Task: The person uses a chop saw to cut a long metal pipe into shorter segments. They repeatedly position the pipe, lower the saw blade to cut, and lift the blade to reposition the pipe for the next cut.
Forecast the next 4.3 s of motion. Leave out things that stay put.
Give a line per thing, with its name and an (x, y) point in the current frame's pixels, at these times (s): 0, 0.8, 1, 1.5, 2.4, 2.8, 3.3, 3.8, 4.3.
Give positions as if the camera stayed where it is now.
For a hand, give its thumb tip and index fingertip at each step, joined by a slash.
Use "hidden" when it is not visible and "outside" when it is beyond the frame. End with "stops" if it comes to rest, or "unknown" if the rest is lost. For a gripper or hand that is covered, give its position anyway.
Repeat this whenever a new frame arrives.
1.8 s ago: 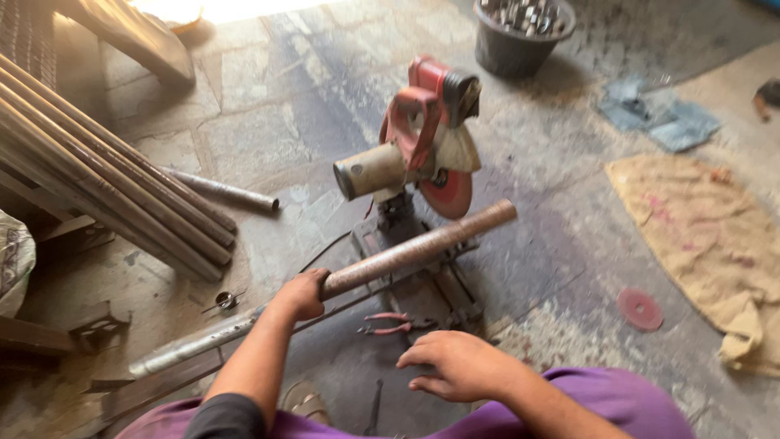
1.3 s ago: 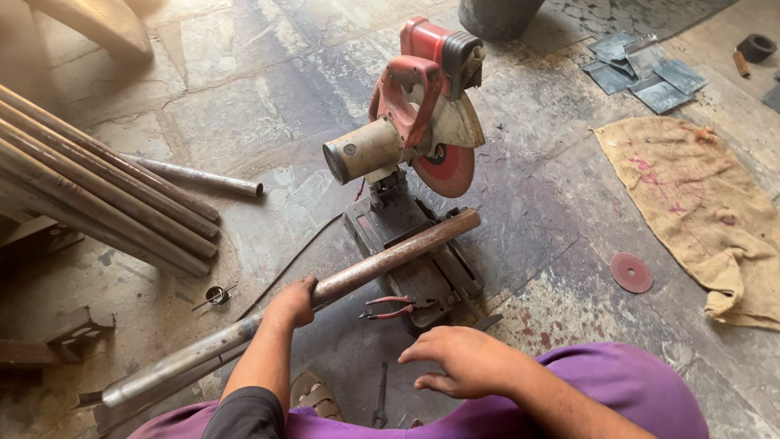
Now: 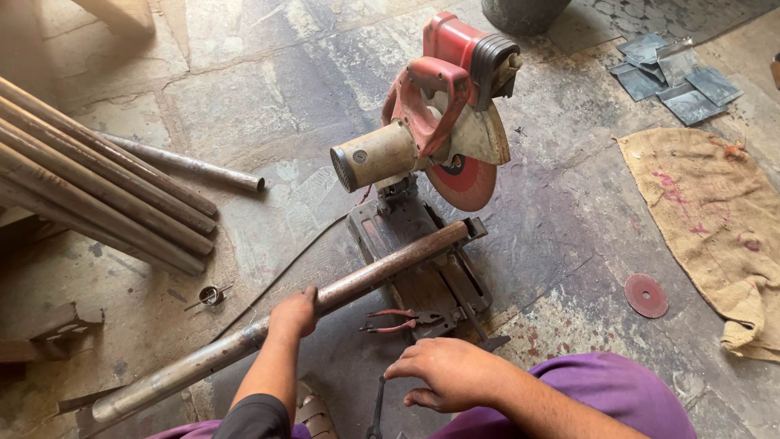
red chop saw: (429, 130) (421, 135) (422, 136) (425, 150) (432, 171) (435, 179) (437, 187) stops
left hand: (308, 312)/(312, 292) (324, 315)/(313, 292) (322, 315)/(314, 291) (318, 316)/(310, 296) (314, 315)/(307, 293) (313, 315)/(307, 291) (310, 314)/(306, 290) (315, 314)/(307, 292) (307, 313)/(307, 290)
right hand: (408, 408)/(390, 381) (415, 86)/(421, 56) (422, 86)/(429, 69) (419, 114)/(446, 103) (435, 156)/(441, 154) (441, 167)/(445, 160) (442, 180)/(448, 171) stops

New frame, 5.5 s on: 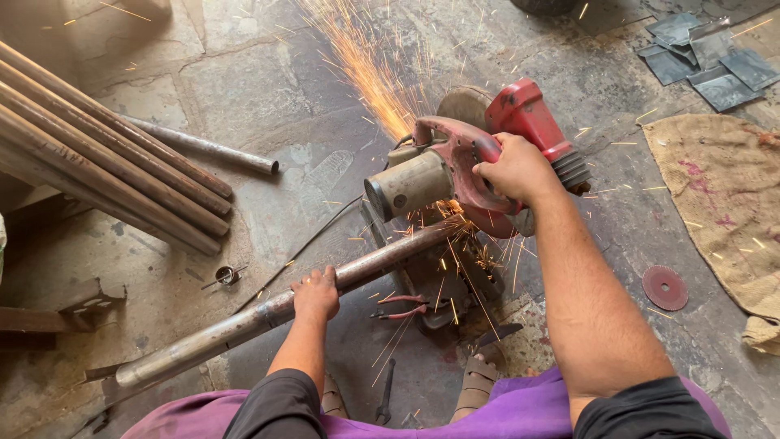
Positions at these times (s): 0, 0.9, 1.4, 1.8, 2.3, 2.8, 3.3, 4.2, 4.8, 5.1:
red chop saw: (467, 174) (469, 182) (467, 186) (468, 191) (468, 196) (467, 198) (469, 201) (471, 133) stops
red-handled pliers: (412, 307) (412, 307) (412, 307) (412, 307) (412, 307) (412, 307) (412, 307) (412, 307) (412, 307) (431, 300)
left hand: (337, 294)/(329, 273) (328, 290)/(328, 271) (326, 291)/(328, 268) (326, 293)/(328, 269) (326, 292)/(329, 267) (324, 292)/(330, 266) (326, 290)/(332, 268) (332, 295)/(326, 276) (389, 296)/(391, 265) (421, 307)/(427, 296)
right hand: (476, 172)/(482, 153) (481, 186)/(490, 160) (482, 195)/(491, 166) (484, 202)/(493, 175) (483, 210)/(494, 181) (485, 212)/(494, 184) (489, 218)/(501, 190) (474, 104)/(480, 102) (467, 96)/(477, 92) (467, 98)/(480, 86)

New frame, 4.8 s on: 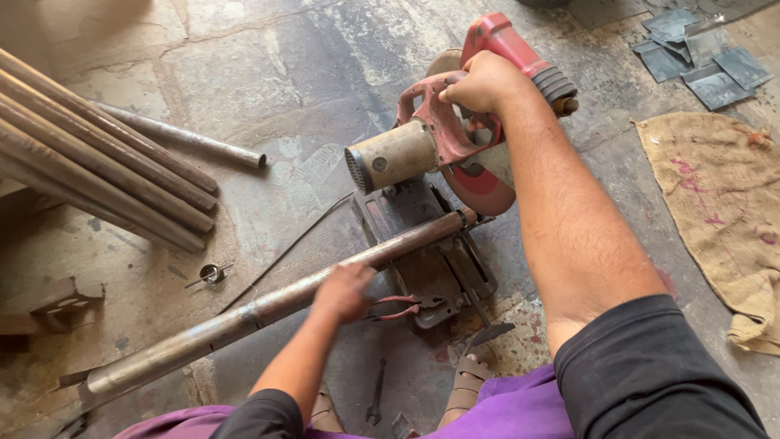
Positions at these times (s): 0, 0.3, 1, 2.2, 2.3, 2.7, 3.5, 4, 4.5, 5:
red chop saw: (451, 137) (452, 140) (451, 136) (451, 139) (451, 140) (451, 144) (449, 146) (452, 152) (456, 167) (455, 170)
red-handled pliers: (405, 306) (412, 307) (467, 283) (418, 322) (414, 318) (407, 313) stops
short metal pipe ring: (468, 217) (468, 217) (474, 221) hidden hidden hidden (434, 56) stops
left hand: (368, 304)/(371, 271) (402, 314)/(408, 302) (472, 277)/(472, 285) (412, 335)/(410, 329) (407, 334)/(410, 324) (392, 295)/(395, 281) (331, 297)/(326, 277) stops
right hand: (446, 98)/(457, 94) (446, 100)/(461, 88) (433, 94)/(455, 93) (441, 97)/(450, 90) (442, 99)/(453, 91) (444, 103)/(455, 92) (443, 106)/(453, 93) (455, 125)/(466, 122) (462, 152)/(470, 149) (462, 156)/(472, 153)

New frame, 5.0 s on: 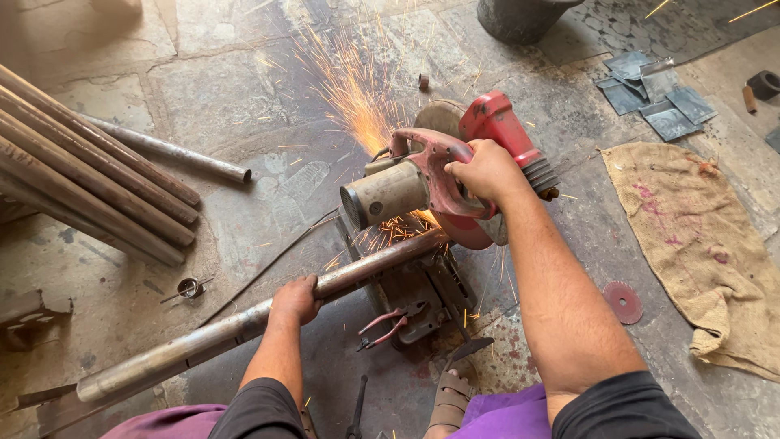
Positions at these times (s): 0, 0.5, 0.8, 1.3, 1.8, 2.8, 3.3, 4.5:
red chop saw: (441, 183) (442, 184) (444, 187) (441, 191) (441, 195) (440, 200) (440, 204) (443, 208)
right hand: (448, 170)/(456, 168) (448, 171)/(457, 168) (449, 174)/(459, 170) (449, 178)/(457, 174) (452, 184)/(463, 180) (455, 202)/(466, 186) (456, 209)/(468, 191) (461, 220)/(473, 200)

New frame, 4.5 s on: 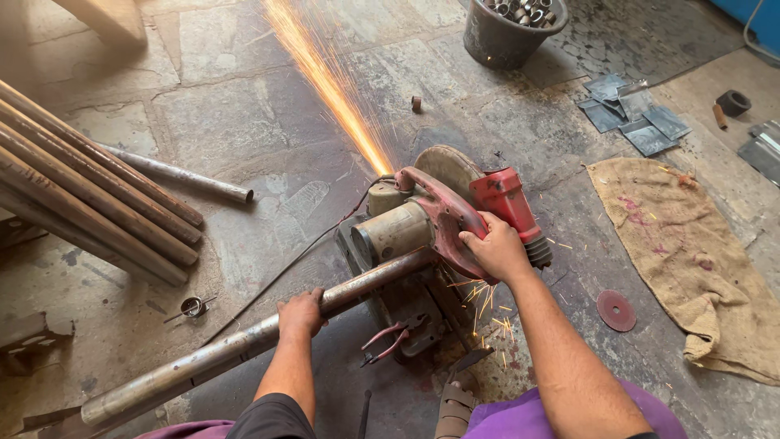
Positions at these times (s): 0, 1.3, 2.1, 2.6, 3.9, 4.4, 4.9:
long metal pipe: (272, 329) (283, 329) (283, 329) (283, 329) (274, 331) (292, 319) (289, 319)
red chop saw: (444, 224) (435, 172) (436, 171) (440, 169) (433, 175) (433, 173) (433, 181)
red-handled pliers: (394, 338) (394, 338) (438, 301) (458, 280) (400, 324) stops
left hand: (323, 323)/(320, 295) (356, 312)/(350, 281) (431, 322)/(428, 322) (466, 293)/(462, 299) (297, 332)/(292, 313) (318, 319)/(308, 301) (316, 316)/(308, 304)
right hand: (461, 236)/(472, 217) (432, 135)/(444, 137) (427, 138)/(445, 139) (432, 136)/(445, 139) (429, 140)/(441, 135) (430, 143)/(442, 136) (436, 156)/(449, 157)

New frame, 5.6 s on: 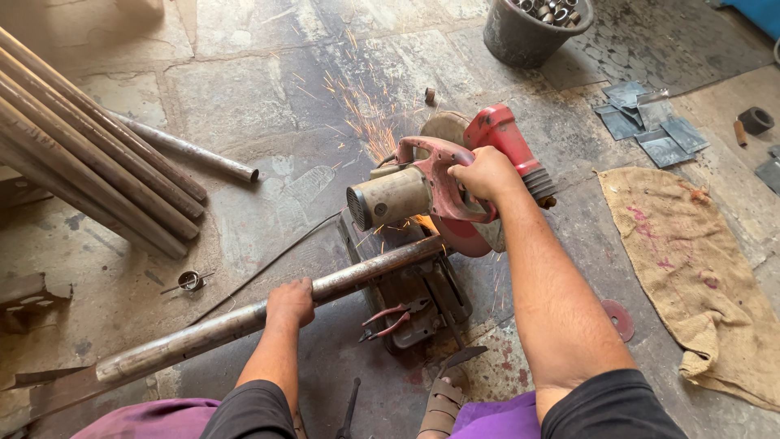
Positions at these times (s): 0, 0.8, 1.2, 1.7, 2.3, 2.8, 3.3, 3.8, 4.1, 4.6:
red chop saw: (445, 187) (445, 187) (446, 188) (446, 192) (447, 197) (446, 200) (446, 203) (447, 207) (446, 210) (445, 213)
right hand: (451, 173)/(461, 179) (453, 173)/(464, 179) (454, 175)/(465, 180) (454, 179)/(466, 182) (458, 187)/(469, 190) (458, 194)/(470, 196) (460, 202)/(473, 199) (459, 209)/(474, 202) (459, 214)/(472, 204) (461, 219)/(473, 209)

